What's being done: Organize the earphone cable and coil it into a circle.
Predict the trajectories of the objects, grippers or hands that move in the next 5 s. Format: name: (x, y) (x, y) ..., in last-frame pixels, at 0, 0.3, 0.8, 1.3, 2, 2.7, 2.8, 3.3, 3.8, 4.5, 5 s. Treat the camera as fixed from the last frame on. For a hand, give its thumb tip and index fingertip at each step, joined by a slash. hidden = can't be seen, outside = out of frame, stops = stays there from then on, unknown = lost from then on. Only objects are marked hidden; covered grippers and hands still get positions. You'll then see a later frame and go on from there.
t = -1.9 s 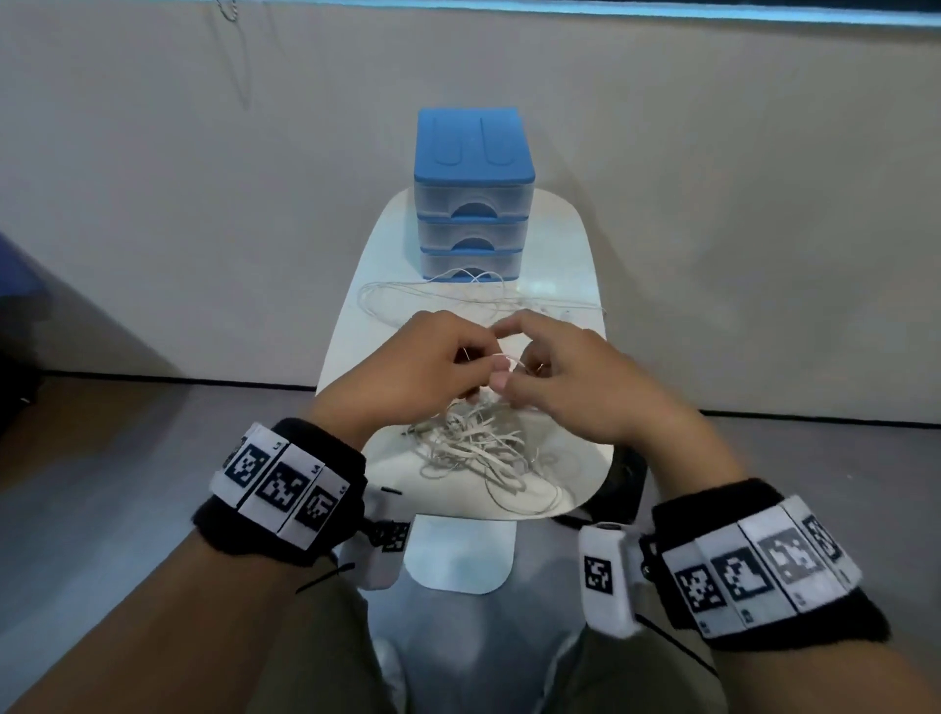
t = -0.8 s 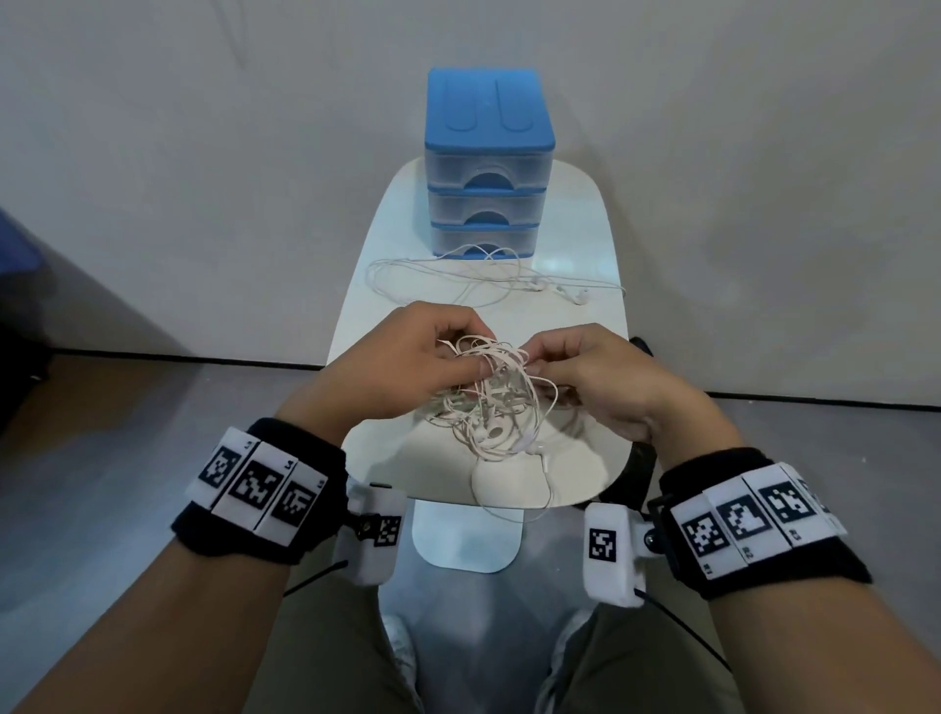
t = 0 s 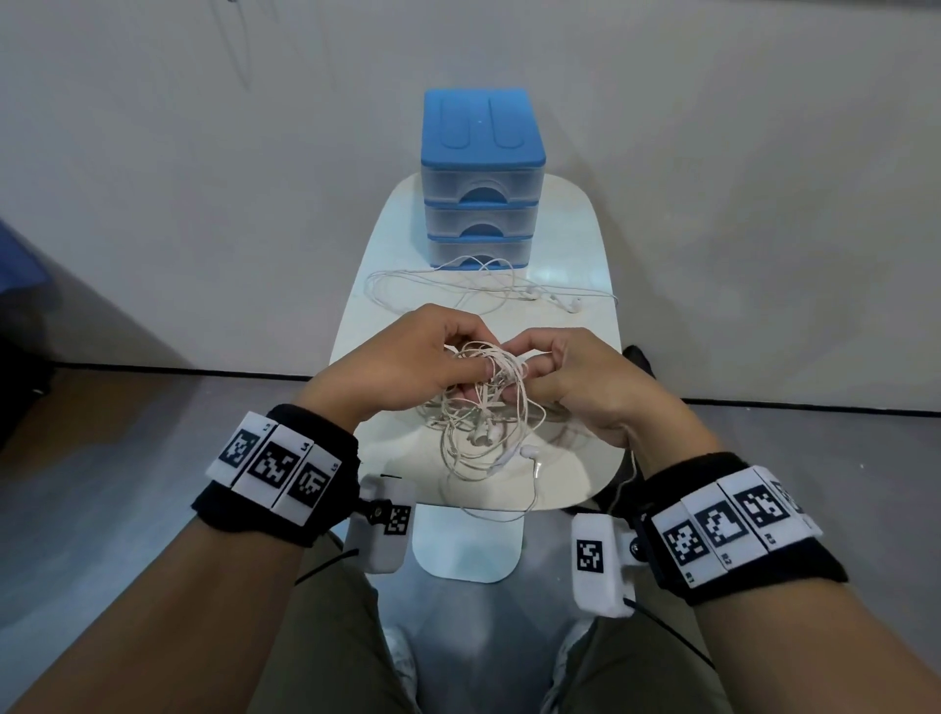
tangled bunch of white earphones: (482, 406) (484, 404) (467, 396) (460, 402) (487, 361) (470, 294) (449, 255) (472, 337) (470, 351) (466, 373) (481, 382)
left hand: (490, 369)/(497, 367) (489, 368)/(493, 368) (487, 364)/(487, 364) (476, 355)/(484, 345) (473, 340)/(504, 330) (489, 194)/(484, 239) (464, 117)/(465, 185) (527, 247)/(510, 276) (519, 253)/(503, 292) (500, 313)/(480, 323) (523, 317)/(484, 330)
right hand: (512, 404)/(494, 371) (520, 393)/(505, 360) (482, 429)/(495, 435) (486, 409)/(504, 418) (657, 180)/(654, 206) outside/(892, 26) (779, 104)/(757, 107) (543, 200)/(559, 237) (526, 233)/(550, 226) outside (525, 277)/(545, 315)

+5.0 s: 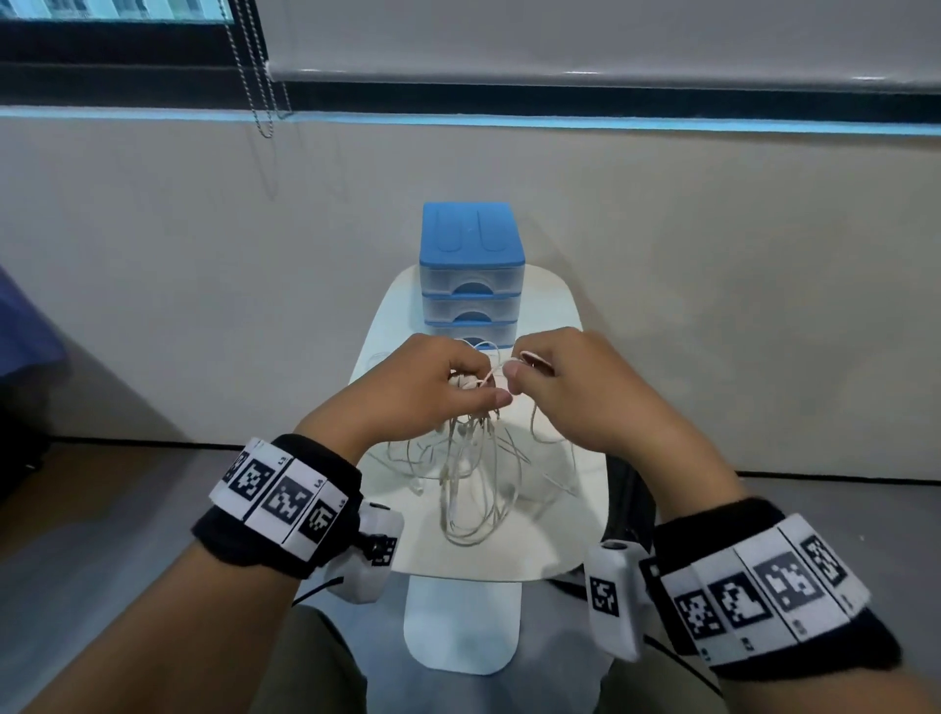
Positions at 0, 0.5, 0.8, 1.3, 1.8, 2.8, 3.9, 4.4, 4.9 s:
tangled bunch of white earphones: (470, 453) (457, 459) (453, 455) (472, 448) (483, 468) (492, 464) (477, 450) (505, 479) (496, 485)
left hand: (507, 395)/(473, 407) (470, 399)/(468, 405) (470, 382)/(470, 391) (467, 426)/(472, 386) (486, 430)/(485, 422) (485, 412)/(504, 413) (477, 358)/(468, 368) (577, 427)/(576, 428) (556, 415)/(558, 440)
right hand: (507, 362)/(525, 394) (678, 356)/(681, 378) (572, 418)/(573, 397) (532, 394)/(531, 418) (537, 420)/(533, 433) (520, 424)/(520, 434) (521, 362)/(510, 377) (520, 251)/(557, 305) (592, 260)/(570, 252)

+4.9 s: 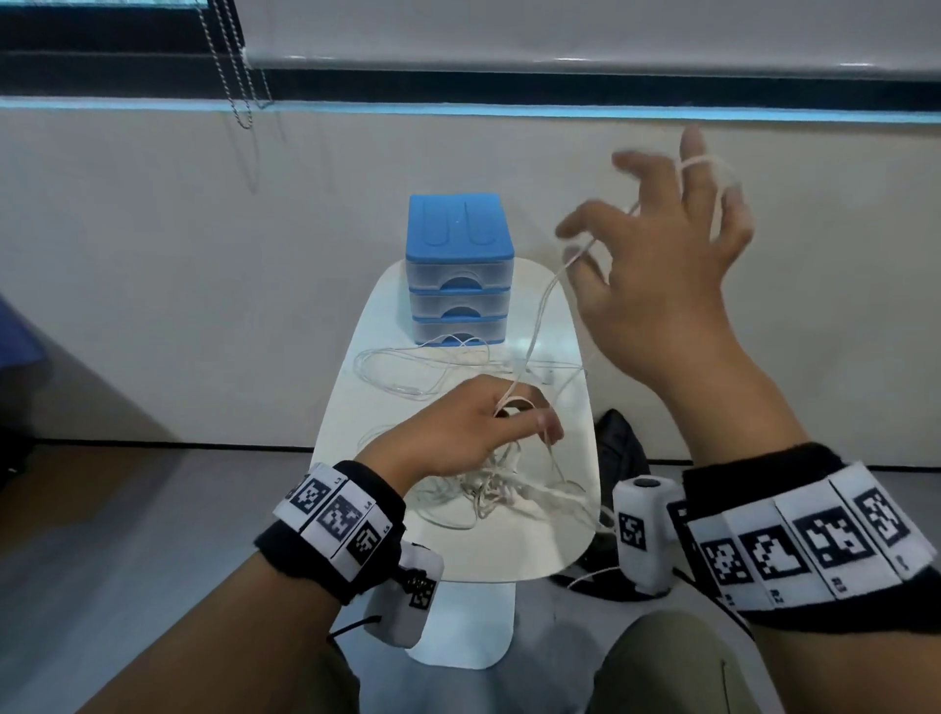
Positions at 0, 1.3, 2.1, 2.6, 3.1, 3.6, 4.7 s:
tangled bunch of white earphones: (485, 486) (479, 462) (457, 466) (469, 453) stops
left hand: (546, 413)/(548, 438) (519, 384)/(515, 394) (512, 402)/(503, 416) (501, 364)/(494, 386) (511, 382)/(506, 358) (463, 419)/(459, 417) (475, 397)/(456, 426)
right hand: (581, 254)/(558, 245) (526, 299)/(533, 336) (600, 227)/(604, 262) (683, 336)/(692, 363) (500, 370)/(502, 380) (528, 367)/(545, 389) (562, 309)/(560, 331)

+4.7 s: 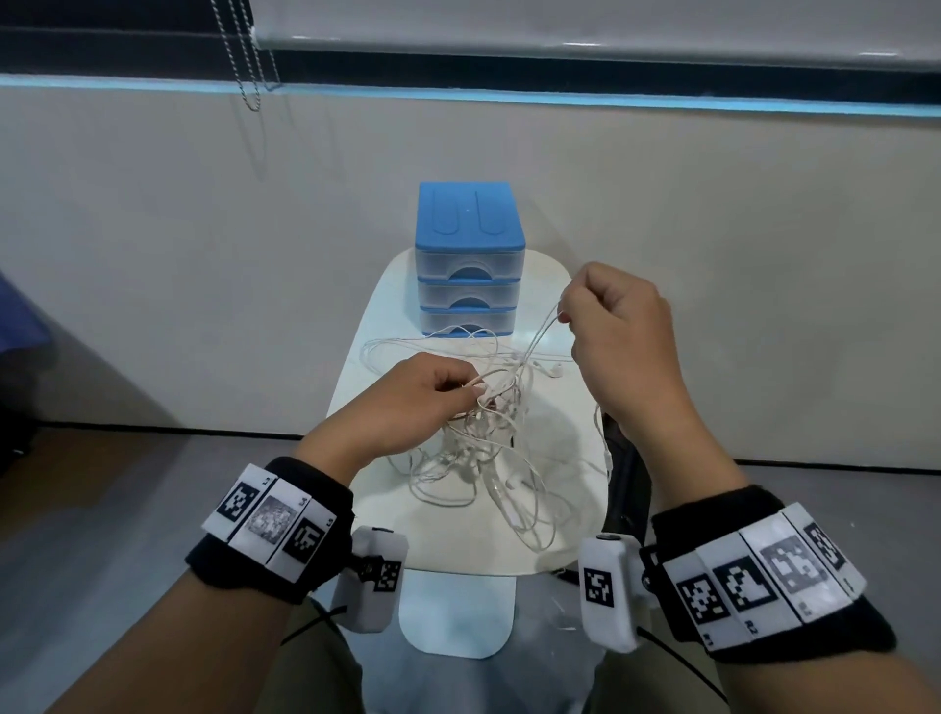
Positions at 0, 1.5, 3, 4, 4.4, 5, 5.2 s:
tangled bunch of white earphones: (478, 449) (483, 452) (486, 461) (488, 471) stops
single white earphone cable: hidden (588, 373) (591, 291) (546, 322) (531, 297) (561, 260) (546, 271)
left hand: (484, 390)/(464, 418) (497, 384)/(501, 378) (502, 410)/(510, 412) (535, 332)/(547, 357) (390, 226)/(413, 265) (398, 249)/(397, 326) (289, 174)/(337, 195)
right hand: (575, 302)/(572, 324) (567, 332)/(569, 330) (570, 215)/(575, 234) (533, 293)/(543, 307) (625, 362)/(622, 397) (682, 270)/(674, 318) (666, 344)/(673, 385)

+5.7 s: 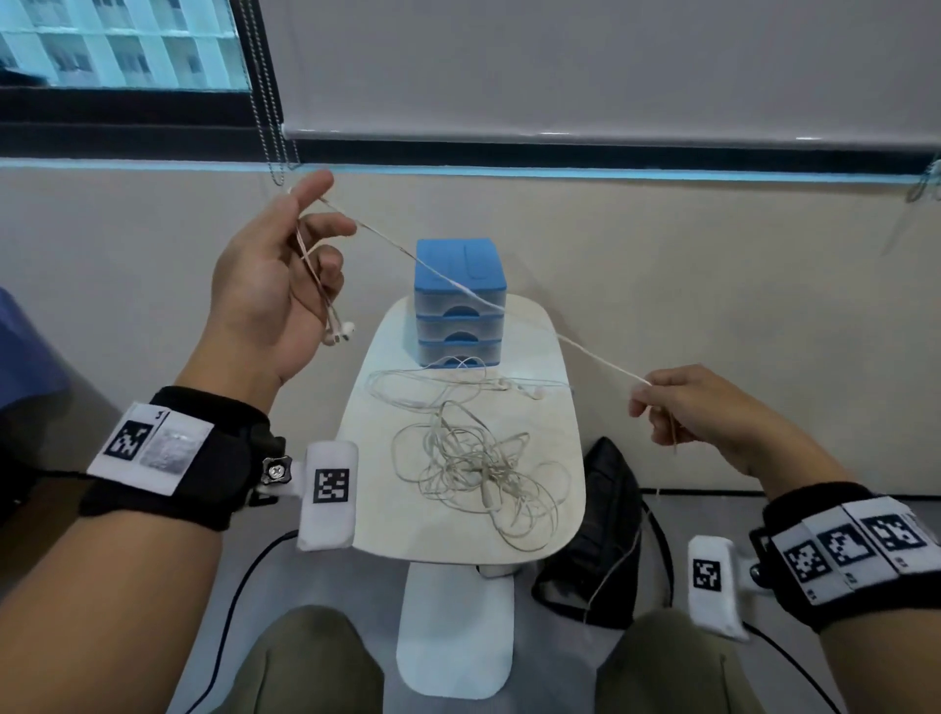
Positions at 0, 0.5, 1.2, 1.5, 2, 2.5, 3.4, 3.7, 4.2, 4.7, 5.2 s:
single white earphone cable: (493, 305) (506, 386) (493, 369) (514, 338) (572, 362) (539, 331) (551, 305) (568, 303) (510, 299) (476, 280) (458, 333)
left hand: (300, 198)/(329, 183) (479, 306)/(502, 333) (414, 299)/(428, 304) (497, 336)/(483, 292) (556, 346)/(563, 306) (452, 239)/(475, 260) (524, 294)/(559, 315) (549, 297)/(568, 328) (533, 219)/(527, 246) (492, 214)/(497, 240) (410, 329)/(409, 335)
right hand: (636, 392)/(636, 419) (531, 353)/(530, 380) (609, 372)/(622, 396) (545, 339)/(548, 354) (621, 210)/(598, 215) (605, 203)/(561, 223) (561, 198)/(532, 188) (650, 218)/(644, 215) (575, 297)/(567, 251) (433, 320)/(446, 295) (491, 346)/(502, 356)

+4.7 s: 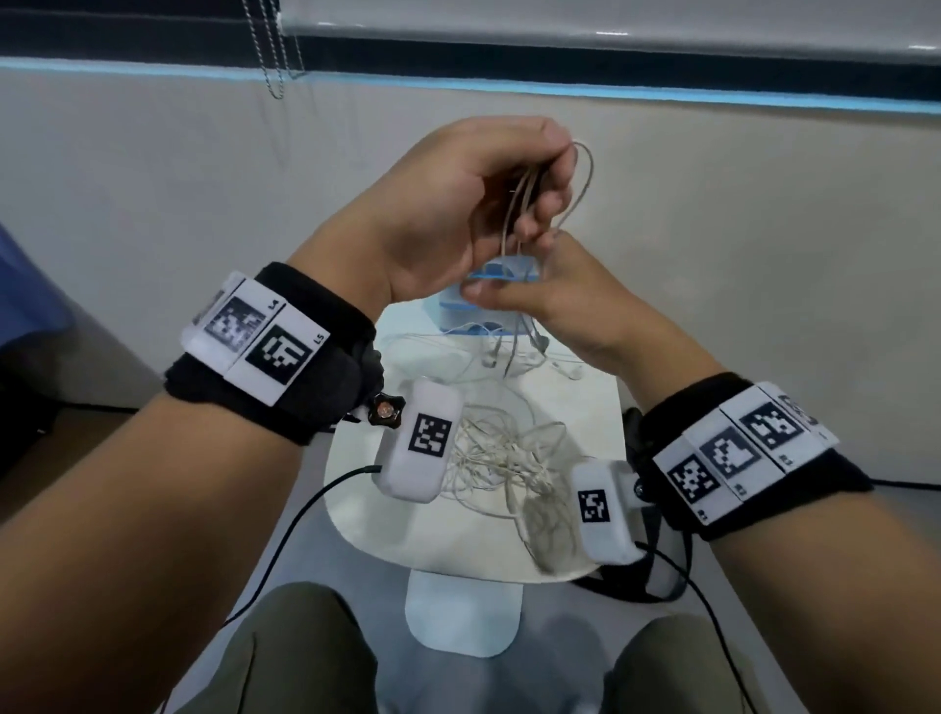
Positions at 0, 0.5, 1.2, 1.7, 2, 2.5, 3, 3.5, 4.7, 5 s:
tangled bunch of white earphones: (507, 464) (507, 464) (507, 464) (506, 485) (494, 476) (482, 458) (460, 469) (513, 486) (450, 501) (455, 499)
single white earphone cable: (522, 243) (486, 296) (502, 372) stops
left hand: (555, 147)/(561, 188) (430, 291)/(428, 298) (454, 407)/(469, 389) (480, 463)/(481, 456) (470, 417)/(477, 422) (436, 363)/(464, 367) (438, 379)/(461, 393) (518, 514)/(525, 460) (443, 470)/(433, 462) (440, 473)/(443, 457)
right hand: (459, 293)/(477, 256) (526, 317)/(538, 330) (538, 362)/(549, 356) (529, 502)/(535, 478) (547, 484)/(541, 461) (530, 525)/(545, 488) (547, 493)/(567, 490) (549, 480)/(551, 481) (468, 435)/(445, 440) (462, 440)/(433, 443)

